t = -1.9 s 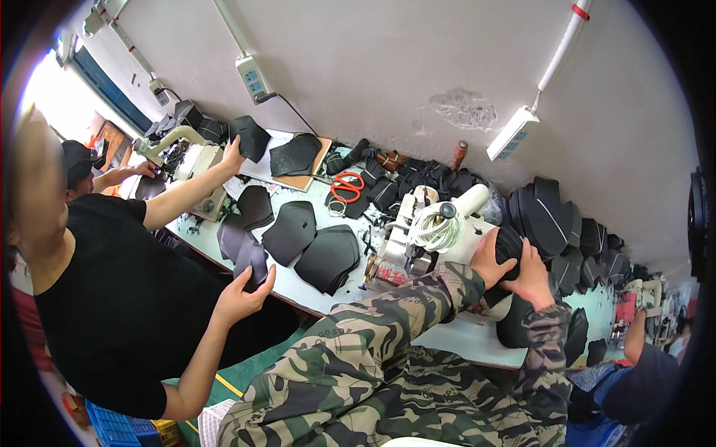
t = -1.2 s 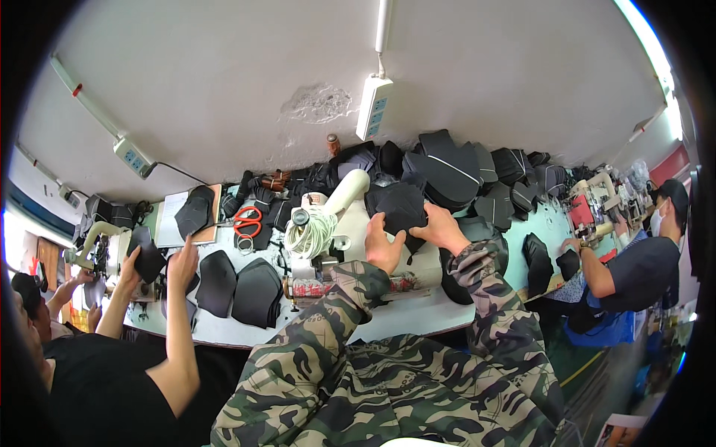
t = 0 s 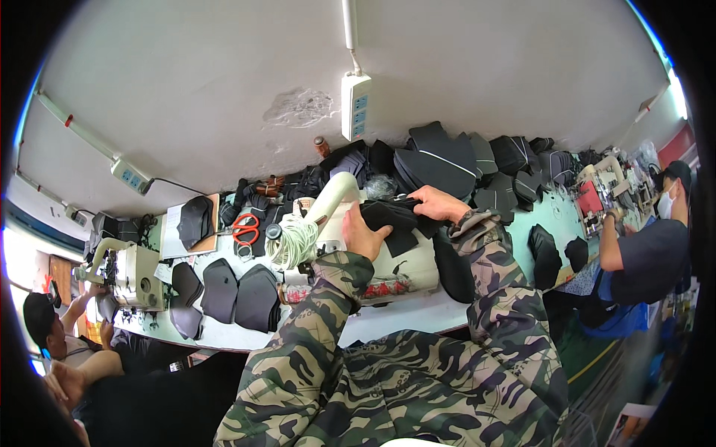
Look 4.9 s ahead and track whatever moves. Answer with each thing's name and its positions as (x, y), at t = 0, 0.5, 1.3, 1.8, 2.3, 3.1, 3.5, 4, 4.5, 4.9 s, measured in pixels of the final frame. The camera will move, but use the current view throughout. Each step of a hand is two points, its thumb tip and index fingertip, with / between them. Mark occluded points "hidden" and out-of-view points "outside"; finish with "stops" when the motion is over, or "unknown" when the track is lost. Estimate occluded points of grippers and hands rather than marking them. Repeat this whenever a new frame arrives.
stack of small black fabric pieces: (390, 220) (370, 223) (401, 227) (355, 265) (210, 252) (257, 188) (313, 268) (279, 375) (198, 396) (172, 362)
stack of small black fabric pieces: (347, 163) (347, 163) (347, 163) (347, 163) (345, 178) (315, 155) (387, 221) (233, 332) (183, 382) hidden
left hand: (387, 228)/(358, 201) (381, 237)/(349, 207) (409, 232)/(381, 204) (371, 270)/(367, 253) (217, 251)/(220, 233) (239, 183)/(256, 159) (319, 272)/(319, 240) (271, 388)/(262, 366) (208, 405)/(186, 391) (178, 373)/(157, 361)
right hand: (416, 212)/(403, 206) (390, 238)/(382, 211) (406, 244)/(414, 216) (387, 206)/(388, 191) (347, 174)/(366, 173) (305, 145)/(309, 126) (378, 230)/(373, 197) (252, 341)/(241, 323) (190, 382)/(186, 377) (293, 363)/(272, 351)

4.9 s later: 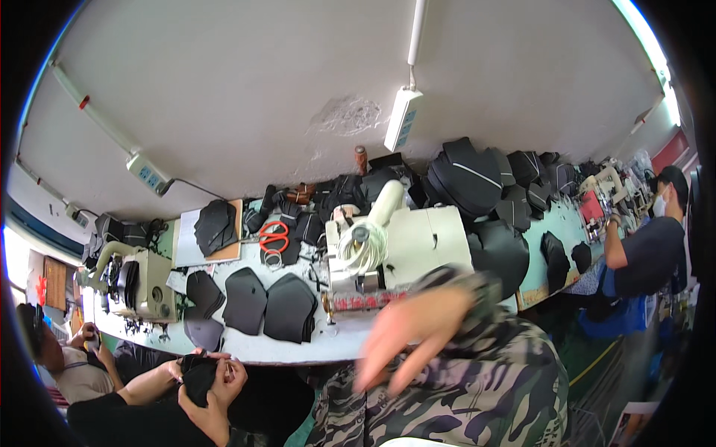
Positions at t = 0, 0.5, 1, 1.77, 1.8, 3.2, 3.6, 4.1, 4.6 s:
stack of small black fabric pieces: (199, 380) (180, 321) (180, 321) hidden hidden hidden hidden hidden hidden
small bunch of black fabric pieces: (378, 183) (378, 183) (383, 182) (348, 187) (339, 185) (231, 396) (189, 379) (153, 317) (153, 317)
stack of large black leather panels: (290, 308) (290, 308) (290, 308) (290, 308) (290, 308) (290, 308) (290, 308) (298, 303) (280, 296)
left hand: (209, 392)/(184, 381) (261, 281)/(245, 267) (376, 207)/(366, 187) (335, 195)/(333, 188) (326, 194)/(325, 187) (273, 416)/(272, 394) (238, 396)/(227, 383) (296, 319)/(276, 318) (287, 318)/(267, 317)
right hand: (381, 372)/(355, 363) (409, 183)/(407, 182) (403, 180)/(397, 172) (427, 195)/(424, 188) (431, 194)/(428, 187) (250, 387)/(241, 380) (215, 373)/(211, 370) (331, 363)/(323, 341) (308, 339)/(310, 316)

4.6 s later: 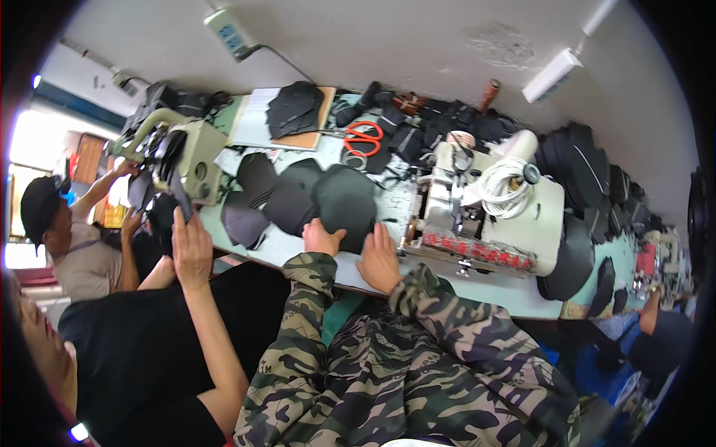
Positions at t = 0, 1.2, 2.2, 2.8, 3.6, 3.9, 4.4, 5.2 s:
stack of large black leather panels: (345, 205) (352, 198) (352, 198) (354, 184) (358, 179) stops
stack of large black leather panels: (293, 197) (293, 197) (292, 194) (307, 199) (362, 255) (375, 284) (364, 280) (367, 244)
left hand: (343, 231)/(320, 223) (367, 160)/(362, 165) (288, 191)/(273, 177) (307, 188)/(295, 173) (340, 229)/(328, 211) (345, 259)/(327, 233) (354, 264)/(333, 226) (347, 236)/(334, 222)
right hand: (360, 261)/(371, 237) (448, 310)/(444, 301) (462, 332)/(456, 331) (347, 232)/(362, 206) (365, 271)/(363, 249) (386, 294)/(379, 269) (398, 284)/(384, 272) (396, 289)/(403, 270)

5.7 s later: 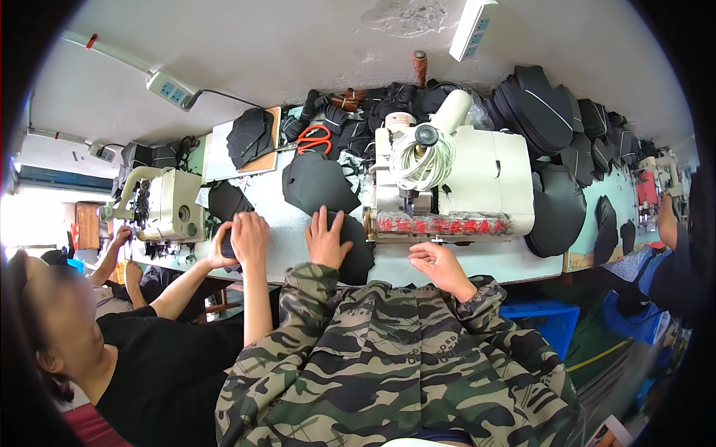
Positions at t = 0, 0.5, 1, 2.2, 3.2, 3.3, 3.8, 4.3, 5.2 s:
single black leather panel: hidden hidden (347, 241) (427, 240) (390, 261) (388, 263) (392, 252) (395, 245) (366, 235)
left hand: (347, 244)/(341, 215) (334, 229)/(329, 202) (350, 235)/(348, 225) (390, 207)/(390, 206) (384, 238)/(381, 232) (383, 239)/(381, 232) (384, 218)/(380, 219) (402, 198)/(401, 184) (377, 204)/(380, 194)
right hand: (411, 263)/(411, 251) (406, 268)/(407, 259) (410, 271)/(405, 260) (453, 239)/(449, 228) (425, 159)/(408, 122) (423, 153)/(400, 129) (408, 257)/(405, 242) (414, 248)/(412, 237) (398, 255)/(404, 236)

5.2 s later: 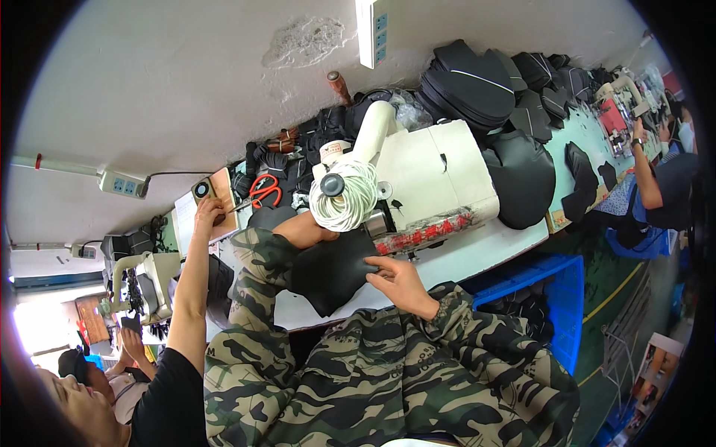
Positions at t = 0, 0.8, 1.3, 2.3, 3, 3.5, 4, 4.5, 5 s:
single black leather panel: (333, 270) (438, 184) (438, 183) (362, 270) (400, 227) (435, 167) stops
single black leather panel: hidden hidden hidden hidden hidden (314, 280) (351, 269) (380, 266) (348, 276)
left hand: (336, 237)/(337, 226) (308, 261)/(309, 265) (323, 276)/(320, 274) (341, 242)/(339, 242) (316, 235)/(311, 233) (321, 279)/(321, 268) (338, 234)/(338, 224) (337, 242)/(337, 243) (339, 234)/(337, 233)
right hand: (369, 280)/(371, 258) (440, 242)/(439, 221) (457, 226)/(454, 208) (376, 247)/(383, 241) (448, 220)/(449, 211) (377, 291)/(369, 283) (371, 264)/(367, 248) (394, 263)/(388, 247) (373, 269)/(367, 257)

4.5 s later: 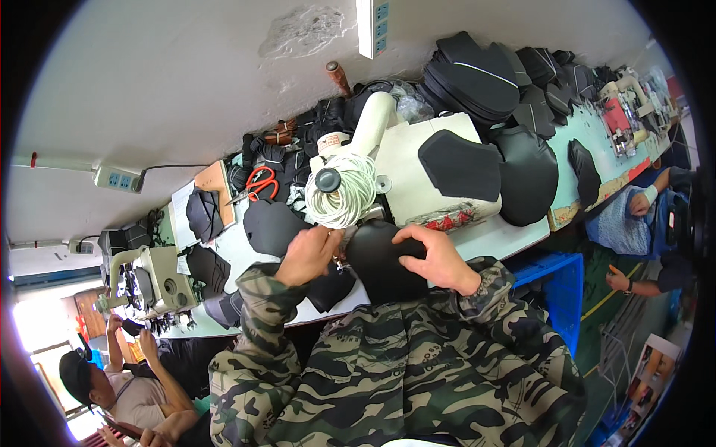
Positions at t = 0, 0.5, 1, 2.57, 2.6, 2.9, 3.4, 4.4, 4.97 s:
single black leather panel: (385, 261) (351, 272) (355, 267) (469, 167) stops
single black leather panel: hidden hidden hidden (322, 278) (323, 278) (351, 283) (352, 268) (349, 273) (342, 269)
left hand: (341, 237)/(340, 237) (342, 229)/(340, 227) (344, 245)/(340, 248) (306, 264)/(302, 255) (310, 269)/(306, 260) (341, 268)/(340, 264) (339, 230)/(338, 223) (336, 232)/(335, 229) (336, 246)/(333, 251)
right hand: (400, 259)/(394, 242) (377, 265)/(371, 252) (385, 267)/(385, 251) (401, 258)/(401, 245) (392, 272)/(390, 260) (373, 280)/(368, 271) (374, 263)/(370, 248) (378, 266)/(371, 253) (378, 273)/(375, 253)

